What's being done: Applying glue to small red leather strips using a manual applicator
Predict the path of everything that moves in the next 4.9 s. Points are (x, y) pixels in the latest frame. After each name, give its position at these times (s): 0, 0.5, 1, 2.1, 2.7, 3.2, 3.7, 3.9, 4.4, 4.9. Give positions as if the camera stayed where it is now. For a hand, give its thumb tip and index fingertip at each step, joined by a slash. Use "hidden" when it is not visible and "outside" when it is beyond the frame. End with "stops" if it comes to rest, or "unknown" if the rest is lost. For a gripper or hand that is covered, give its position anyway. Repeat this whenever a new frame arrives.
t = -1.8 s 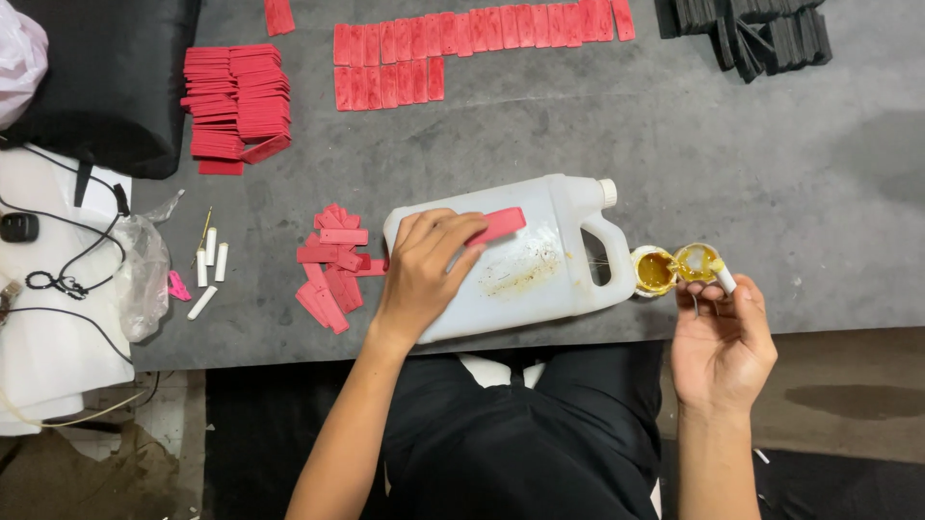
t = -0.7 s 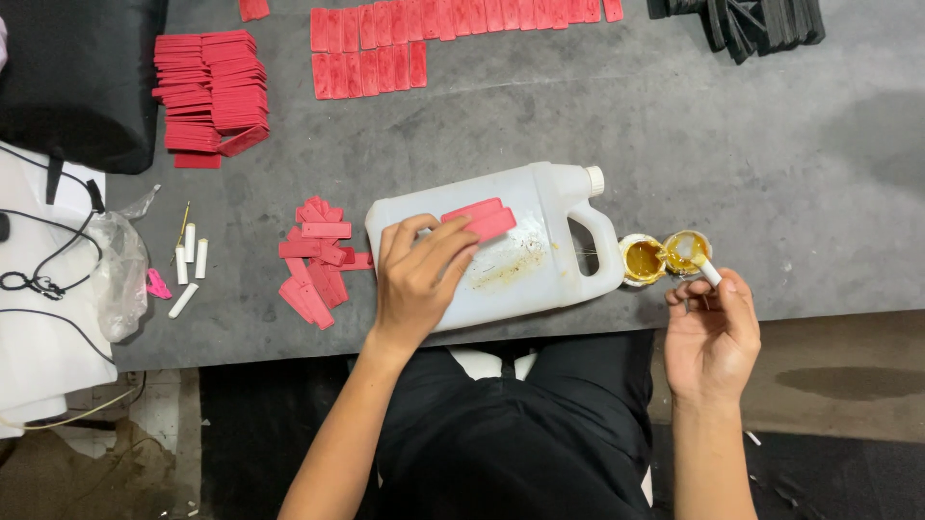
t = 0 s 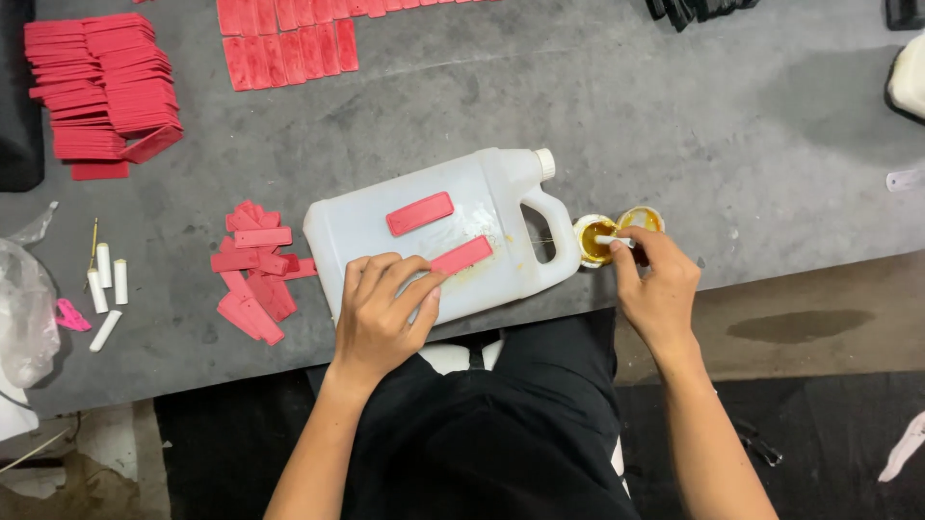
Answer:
white glue applicator stick: (616, 241) (639, 245) (639, 272) (759, 279) (580, 252) (473, 257) (440, 270) (466, 251) (439, 266) (427, 274)
left hand: (436, 285)/(442, 282) (430, 285)/(437, 281) (429, 286)/(437, 276) (419, 286)/(426, 277) (419, 285)/(426, 279) (418, 284)/(425, 278) (397, 278)/(408, 274) (388, 275)/(403, 271) stops
right hand: (614, 241)/(618, 234) (645, 240)/(648, 240) (641, 270)/(642, 268) (775, 298)/(795, 282) (599, 248)/(598, 244) (479, 267)/(477, 267) (447, 276)/(445, 275) (471, 258)/(471, 255) (448, 268)/(443, 266) (436, 274)/(431, 272)

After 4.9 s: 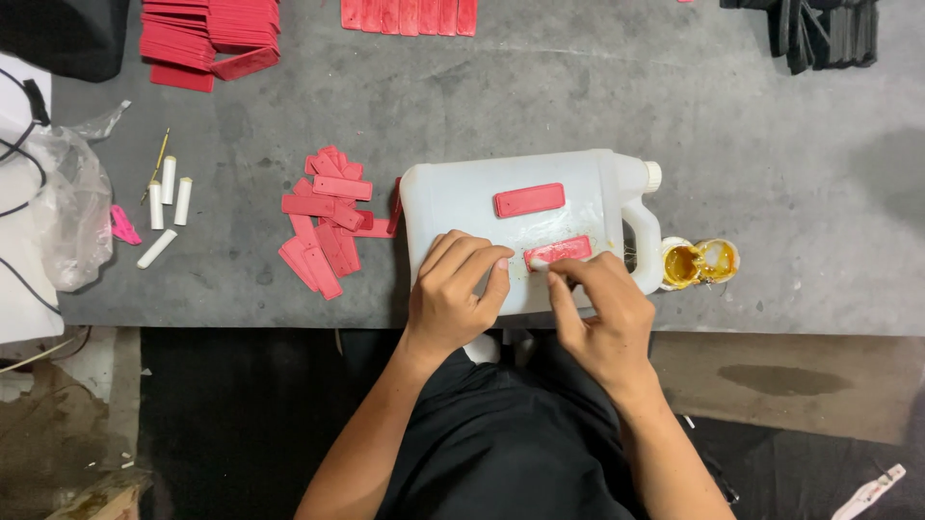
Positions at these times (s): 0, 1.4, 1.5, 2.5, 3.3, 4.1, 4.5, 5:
white glue applicator stick: (542, 266) (538, 272) (552, 272) (590, 243) (572, 252) (604, 248) (597, 252) (595, 261)
right hand: (551, 268)/(548, 266) (551, 282)/(544, 282) (565, 279)/(558, 279) (602, 246)/(599, 244) (585, 254)/(581, 254) (617, 247)/(612, 245) (611, 263)/(602, 263) (606, 274)/(598, 274)

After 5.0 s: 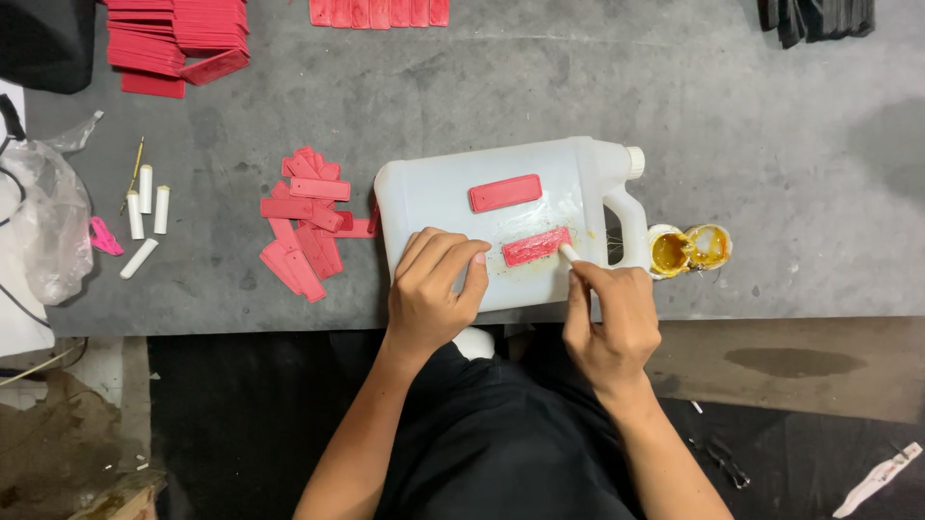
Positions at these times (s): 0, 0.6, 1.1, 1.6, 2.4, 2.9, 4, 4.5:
white glue applicator stick: (571, 254) (536, 261) (558, 238) (573, 244) (520, 260) (526, 251) (507, 250) (546, 258)
right hand: (583, 268)/(575, 268) (545, 273)/(540, 274) (566, 246)/(563, 243) (586, 252)/(580, 248) (531, 268)/(523, 266) (538, 257)/(531, 257) (523, 257)/(511, 258) (560, 264)/(554, 261)

